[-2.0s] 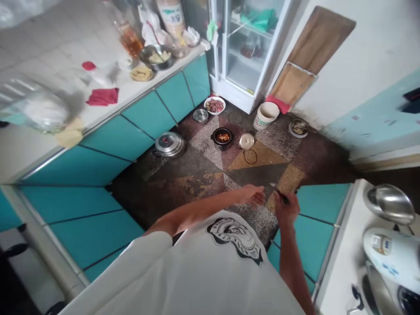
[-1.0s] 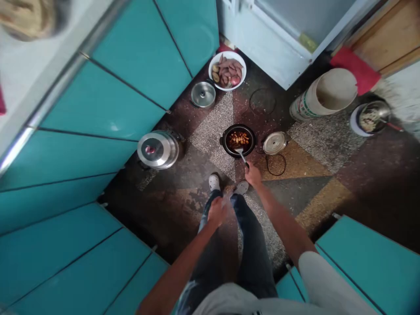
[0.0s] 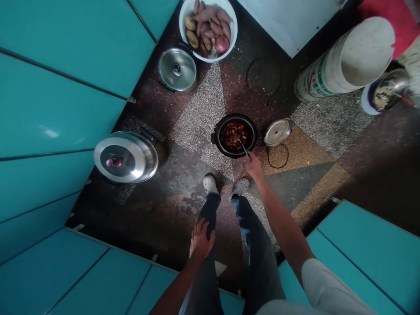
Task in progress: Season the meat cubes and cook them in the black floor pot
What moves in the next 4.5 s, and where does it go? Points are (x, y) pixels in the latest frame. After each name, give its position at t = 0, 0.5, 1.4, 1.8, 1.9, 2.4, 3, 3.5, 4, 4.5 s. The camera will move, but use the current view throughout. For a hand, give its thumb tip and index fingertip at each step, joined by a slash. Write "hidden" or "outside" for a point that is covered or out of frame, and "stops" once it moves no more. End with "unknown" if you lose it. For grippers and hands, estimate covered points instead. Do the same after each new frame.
metal slotted spatula: (243, 147) (235, 148) (246, 148) (247, 150) (247, 150) (246, 144) (245, 143) (241, 145) (247, 145) (236, 143)
right hand: (249, 157)/(246, 152) (239, 155)/(238, 150) (249, 156)/(248, 151) (248, 159)/(248, 153) (248, 159)/(248, 153) (249, 154)/(250, 146) (246, 151)/(247, 145) (243, 155)/(245, 147) (249, 155)/(250, 147) (239, 150)/(240, 142)

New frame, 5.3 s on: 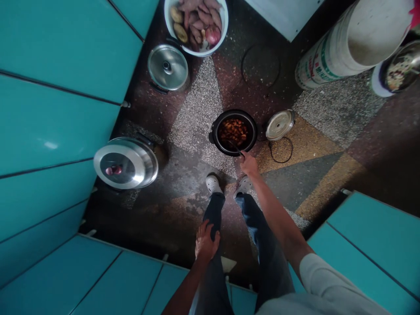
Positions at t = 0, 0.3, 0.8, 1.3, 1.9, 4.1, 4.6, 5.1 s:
metal slotted spatula: (238, 151) (234, 144) (241, 138) (235, 151) (250, 139) (265, 171) (248, 145) (247, 144)
right hand: (243, 159)/(242, 154) (240, 156)/(240, 148) (246, 149)/(247, 140) (241, 160)/(240, 153) (250, 145)/(249, 141) (270, 200)/(261, 198) (252, 157)/(251, 154) (249, 154)/(250, 150)

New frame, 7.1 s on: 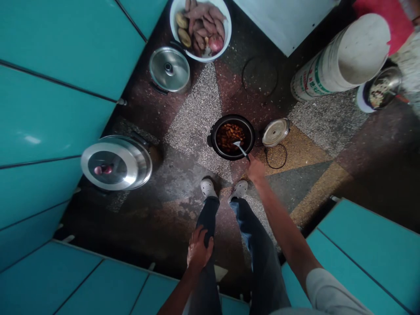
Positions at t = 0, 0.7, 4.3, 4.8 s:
metal slotted spatula: (242, 151) (235, 148) (254, 200) (265, 213)
right hand: (247, 161)/(247, 156) (239, 158)/(240, 153) (258, 214)/(252, 222) unknown

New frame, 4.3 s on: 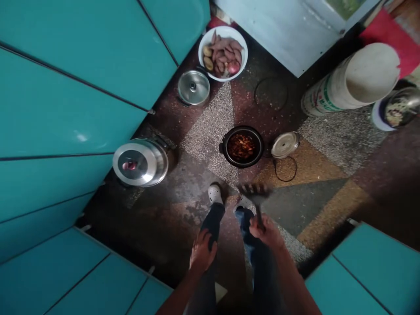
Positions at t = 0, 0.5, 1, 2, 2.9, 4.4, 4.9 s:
metal slotted spatula: (257, 205) (267, 218) (280, 233) (256, 190) (248, 153) (267, 209) (263, 211)

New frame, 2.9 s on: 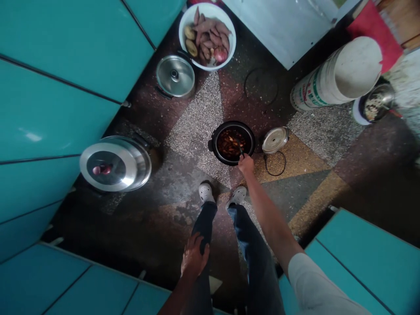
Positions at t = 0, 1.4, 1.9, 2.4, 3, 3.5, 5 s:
metal slotted spatula: (241, 151) (262, 210) (258, 212) (254, 214) (250, 189) (247, 180) (247, 180)
right hand: (241, 157)/(241, 158) (259, 224)/(252, 231) unknown

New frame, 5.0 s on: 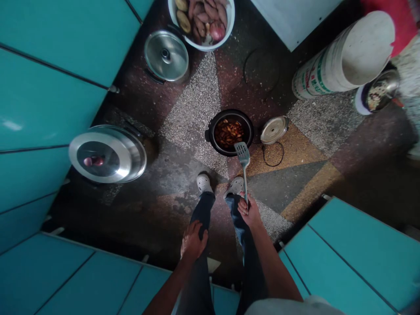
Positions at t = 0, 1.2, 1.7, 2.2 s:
metal slotted spatula: (245, 171) hidden (259, 108) (287, 104)
black inner pot with meat cubes: (231, 132) (232, 132) (232, 131) (239, 134)
left hand: (203, 230)/(203, 226) (215, 141)/(213, 140) (214, 140)/(212, 140) (213, 144)/(207, 147)

